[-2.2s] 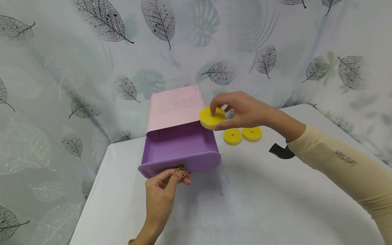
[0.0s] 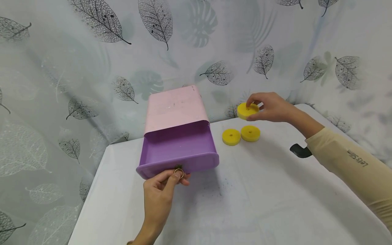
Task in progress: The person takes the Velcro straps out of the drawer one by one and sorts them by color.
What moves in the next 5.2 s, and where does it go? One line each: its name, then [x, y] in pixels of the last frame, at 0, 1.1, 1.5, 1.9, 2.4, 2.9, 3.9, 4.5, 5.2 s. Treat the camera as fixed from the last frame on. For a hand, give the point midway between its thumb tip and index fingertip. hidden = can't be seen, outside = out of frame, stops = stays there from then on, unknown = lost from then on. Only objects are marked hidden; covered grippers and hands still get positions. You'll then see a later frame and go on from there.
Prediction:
yellow Velcro strap roll: [247, 111] [260, 115] [263, 118] [267, 122] [269, 126] [267, 130] stops
purple drawer with ring pull: [178, 152] [177, 153] [177, 153] [177, 154] [178, 153] [177, 153] [178, 143] [177, 133] [177, 132]
blue drawer with ring pull: hidden hidden hidden hidden hidden hidden hidden [191, 146] [182, 146]
left hand: [184, 174] [184, 174] [184, 174] [184, 174] [185, 174] [185, 174] [184, 155] [183, 140] [186, 155]
right hand: [249, 114] [261, 117] [265, 119] [269, 123] [271, 128] [270, 131] [248, 119] [221, 139] [214, 145]

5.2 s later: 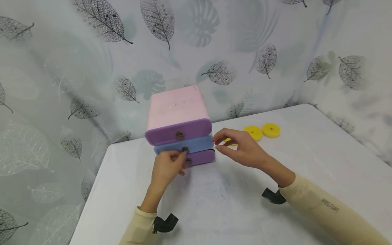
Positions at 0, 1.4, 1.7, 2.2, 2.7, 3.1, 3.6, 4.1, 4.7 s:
blue drawer with ring pull: [184, 146] [186, 158] [187, 160] [187, 163] stops
left hand: [187, 156] [193, 173] [193, 176] [194, 184] [193, 188] stops
right hand: [216, 145] [197, 142] [196, 146] [194, 158] [196, 165] [197, 164] [196, 159] [197, 158] [200, 155]

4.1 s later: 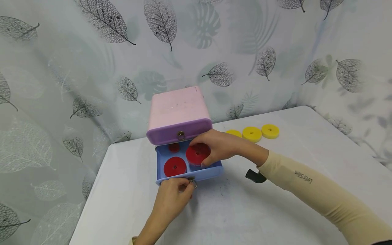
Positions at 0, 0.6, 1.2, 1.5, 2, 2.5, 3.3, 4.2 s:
red Velcro strap roll: [198, 154] [202, 151] [212, 145] [217, 144] [225, 144] [232, 142] [236, 145] [238, 152]
right hand: [198, 157] [201, 154] [209, 148] [214, 147] [224, 145] [231, 144] [236, 146] [238, 152]

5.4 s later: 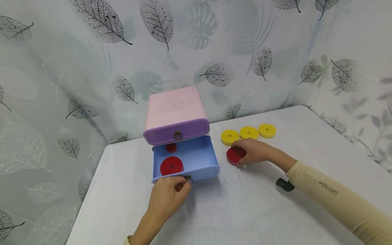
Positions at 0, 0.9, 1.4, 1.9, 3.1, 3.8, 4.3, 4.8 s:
red Velcro strap roll: [171, 167] [171, 167] [171, 167] [171, 167] [172, 165] [174, 163] [175, 160] [176, 158]
right hand: [236, 157] [234, 153] [206, 148] [185, 156] [175, 169] [176, 165] [177, 162] [179, 161]

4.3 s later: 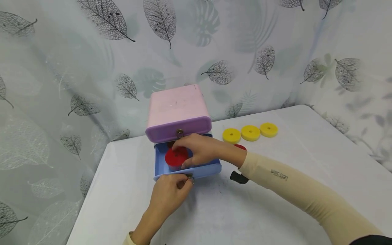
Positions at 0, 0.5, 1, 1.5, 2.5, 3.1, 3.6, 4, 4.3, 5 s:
red Velcro strap roll: [176, 157] [178, 155] [183, 153] [192, 150] [209, 142] [224, 137] [236, 135] [244, 134] [249, 134] [255, 140]
right hand: [179, 160] [181, 159] [186, 158] [194, 155] [213, 146] [228, 139] [239, 137] [247, 137] [251, 137] [257, 142]

